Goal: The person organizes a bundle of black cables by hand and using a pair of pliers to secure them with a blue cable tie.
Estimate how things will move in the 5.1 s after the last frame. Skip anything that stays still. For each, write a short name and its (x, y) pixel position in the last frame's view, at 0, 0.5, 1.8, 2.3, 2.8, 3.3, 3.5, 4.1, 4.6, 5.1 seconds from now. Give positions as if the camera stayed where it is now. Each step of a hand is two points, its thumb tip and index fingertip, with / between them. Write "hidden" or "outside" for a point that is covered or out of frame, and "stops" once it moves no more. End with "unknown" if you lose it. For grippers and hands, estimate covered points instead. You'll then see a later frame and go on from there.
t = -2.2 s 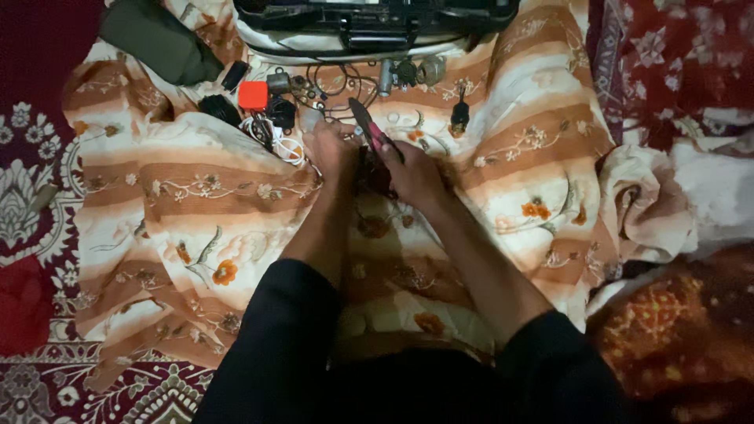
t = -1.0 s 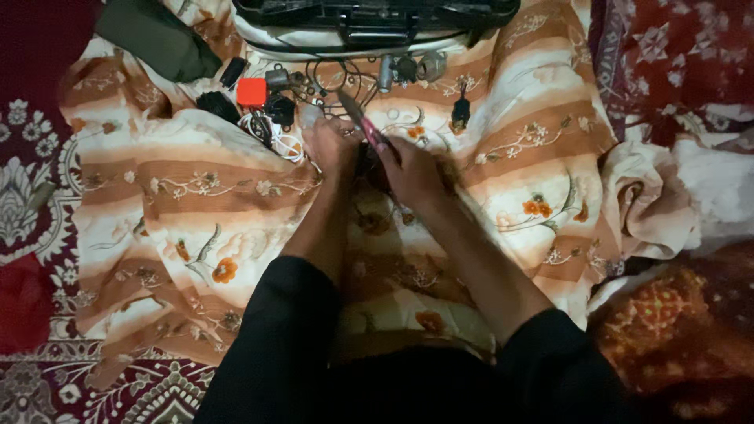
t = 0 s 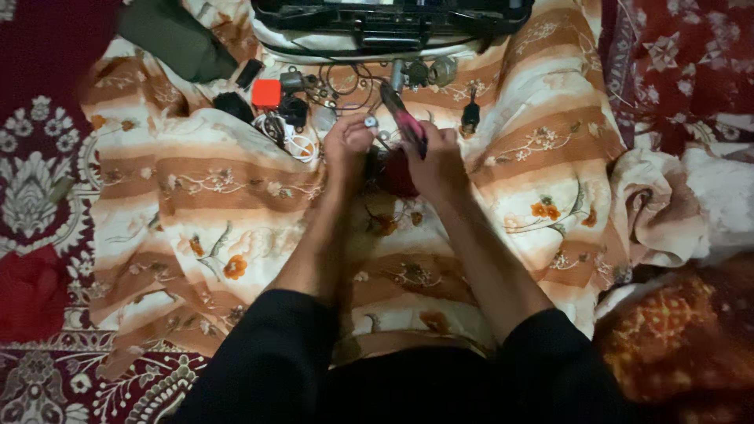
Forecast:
small blue-grey and orange part: (370, 121) (393, 141) (396, 138) (393, 138) (392, 137) (351, 121) (344, 121) (371, 133) (390, 144) (409, 155)
small red cloth: (397, 174) (397, 174) (397, 174) (397, 174) (397, 174) (397, 174) (399, 175) (413, 149) (403, 181) (409, 166)
left hand: (370, 132)/(367, 119) (388, 148)/(388, 130) (390, 150)/(391, 129) (386, 147)/(388, 130) (385, 145)/(386, 128) (345, 127)/(342, 117) (335, 126)/(337, 119) (361, 132)/(371, 121) (407, 166)/(406, 152) (408, 167)/(402, 152)
right hand: (407, 146)/(419, 125) (404, 139)/(406, 129) (410, 134)/(409, 140) (406, 145)/(410, 137) (409, 138)/(404, 140) (398, 167)/(402, 156) (405, 191)/(399, 158) (420, 133)/(408, 129) (413, 147)/(406, 164) (427, 145)/(418, 153)

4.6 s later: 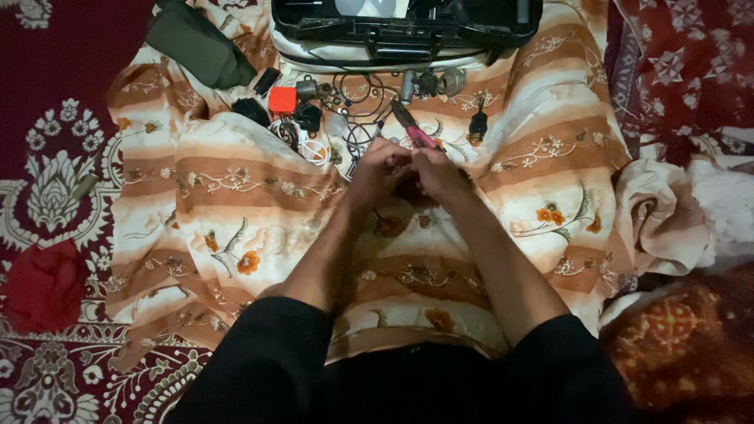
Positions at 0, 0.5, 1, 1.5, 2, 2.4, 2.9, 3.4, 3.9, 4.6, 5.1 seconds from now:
small blue-grey and orange part: (396, 149) (415, 160) hidden hidden hidden hidden hidden hidden hidden hidden hidden
small red cloth: (409, 185) (415, 170) (429, 211) (433, 136) (435, 144) (446, 139) (441, 144) hidden hidden (411, 171) (411, 171)
black USB cable: (358, 93) (358, 93) (358, 93) (358, 93) (358, 93) (358, 93) (373, 86) (374, 88) (372, 116) (382, 134) (385, 146)
grey metal tube with valve: (409, 85) (409, 85) (409, 85) (409, 85) (414, 80) (426, 92) (412, 105) stops
left hand: (413, 170)/(412, 156) (413, 171)/(408, 156) (380, 87)/(387, 89) (411, 87)/(403, 79) (413, 114)/(403, 98) (411, 126)/(412, 116) (350, 117)/(351, 94) (357, 96)/(369, 89) (341, 132)/(357, 125) (359, 145)/(370, 149) (375, 160)/(376, 148)
right hand: (418, 152)/(412, 168) (433, 150)/(423, 158) (438, 206)/(431, 209) (455, 126)/(450, 137) (455, 129)/(440, 138) (464, 122)/(444, 128) (460, 124)/(437, 133) (410, 152)/(415, 139) (388, 161)/(393, 126) (414, 134)/(400, 141) (398, 155)/(395, 147)

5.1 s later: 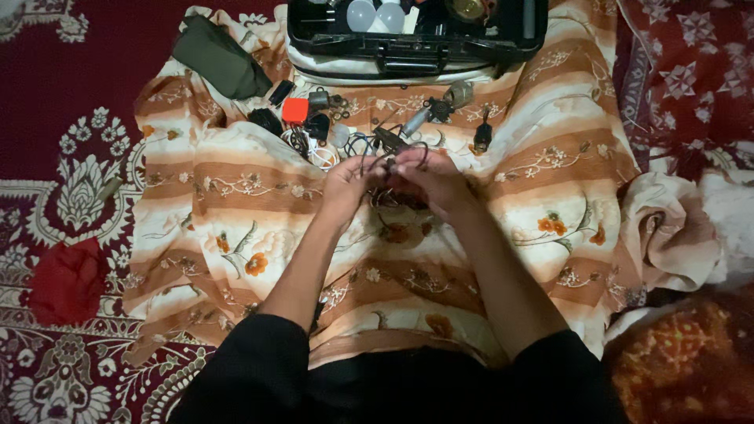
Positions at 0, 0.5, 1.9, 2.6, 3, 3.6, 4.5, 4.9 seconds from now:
black USB cable: (386, 159) (385, 154) (371, 178) (377, 170) (380, 177) (373, 194) (343, 150) (375, 158)
left hand: (380, 173)/(382, 162) (379, 172)/(383, 160) (348, 175)/(354, 184) (306, 154)/(317, 174) (286, 149)/(301, 170) (376, 168)/(370, 152) (277, 138)/(280, 132) (372, 172)/(374, 149)
right hand: (402, 168)/(400, 161) (399, 175)/(395, 167) (410, 155)/(393, 153) (480, 127)/(459, 139) (505, 127)/(495, 162) (376, 229)/(367, 210) (408, 165)/(411, 157) (412, 165)/(410, 163)

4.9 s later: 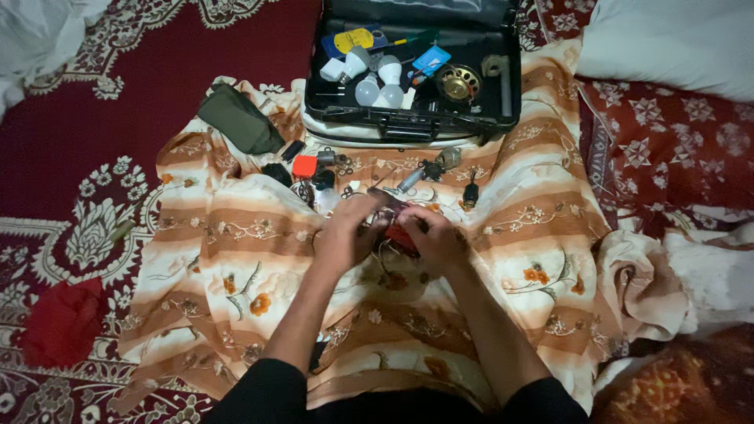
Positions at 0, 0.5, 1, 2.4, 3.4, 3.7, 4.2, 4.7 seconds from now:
small red cloth: (401, 234) (401, 234) (401, 234) (415, 223) (378, 237) (372, 231) (367, 230) (397, 207)
black USB cable: (379, 210) (372, 195) (366, 192) (379, 232) (365, 222) (359, 215) (349, 201) (356, 144)
left hand: (369, 224)/(372, 203) (341, 203)/(354, 202) (348, 209)/(355, 197) (391, 247)/(391, 241) (372, 229)/(369, 214) (364, 220)/(357, 207) (338, 197)/(332, 186) (308, 101)/(305, 88)
right hand: (405, 219)/(403, 217) (413, 230)/(420, 207) (406, 239)/(408, 225) (413, 216)/(406, 211) (393, 235)/(377, 230) (390, 234)/(375, 227) (380, 225)/(375, 230) (399, 195)/(394, 193)

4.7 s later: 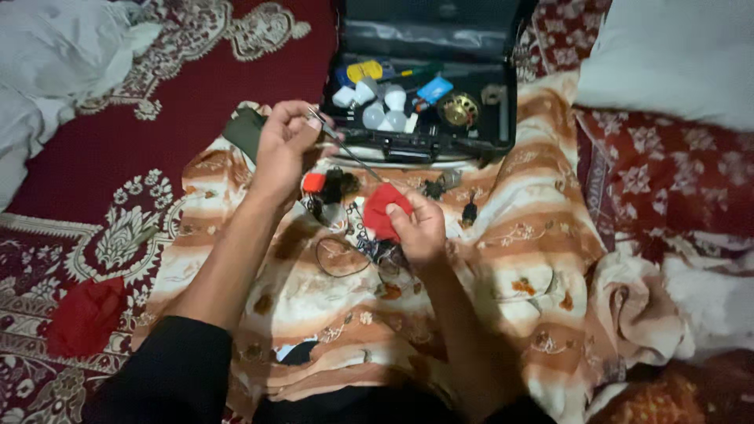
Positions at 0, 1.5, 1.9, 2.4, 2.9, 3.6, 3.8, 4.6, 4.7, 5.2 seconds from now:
small red cloth: (384, 210) (432, 190) (467, 217) (456, 214) (335, 206) stops
black USB cable: (353, 157) (398, 178) (397, 179) (371, 159) (342, 186) (236, 195) (281, 224) (400, 224) (400, 226) (401, 205)
left hand: (314, 119)/(312, 108) (407, 163)/(406, 146) (348, 164)/(342, 168) (188, 89)/(162, 94) (290, 158)/(280, 155) (150, 125)/(146, 122) (218, 135)/(232, 145) (397, 224)/(398, 220) (395, 226)/(396, 222) (374, 202)/(352, 211)
right hand: (391, 204)/(387, 202) (427, 180)/(430, 179) (460, 210)/(465, 209) (460, 214)/(458, 208) (405, 227)/(414, 205) (407, 227)/(409, 234) (399, 234)/(402, 226) (391, 233)/(408, 207) (392, 237)/(402, 211) (426, 215)/(428, 205)

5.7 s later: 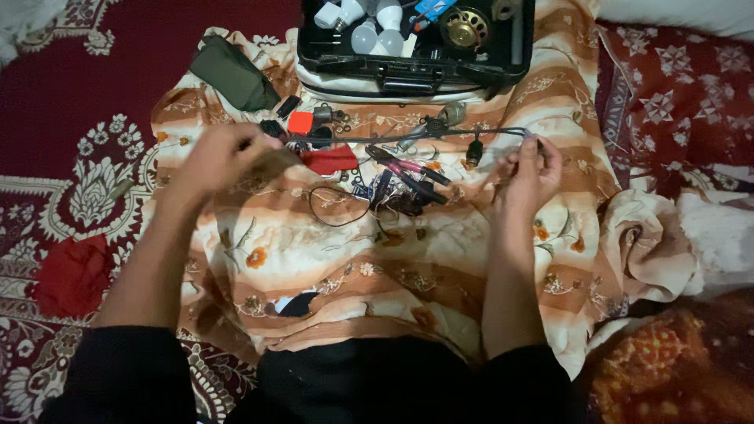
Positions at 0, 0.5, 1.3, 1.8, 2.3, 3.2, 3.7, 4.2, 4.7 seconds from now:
black USB cable: (401, 137) (368, 139) (383, 135) (365, 170) (356, 183) (368, 160) (341, 176) (364, 211) (347, 232)
left hand: (277, 143)/(262, 156) (273, 111)/(301, 113) (361, 152)/(366, 157) (344, 136)/(366, 140) (352, 169)/(338, 159) (376, 163)/(379, 154) (333, 146)/(344, 162) (365, 212)/(386, 197) (363, 242)/(367, 201)
right hand: (533, 140)/(539, 140) (436, 167)/(441, 165) (393, 153)/(383, 163) (357, 186)/(356, 165) (371, 191)/(384, 186) (380, 175)/(373, 171) (374, 188)/(370, 182) (364, 214)/(354, 186) (356, 255)/(357, 231)

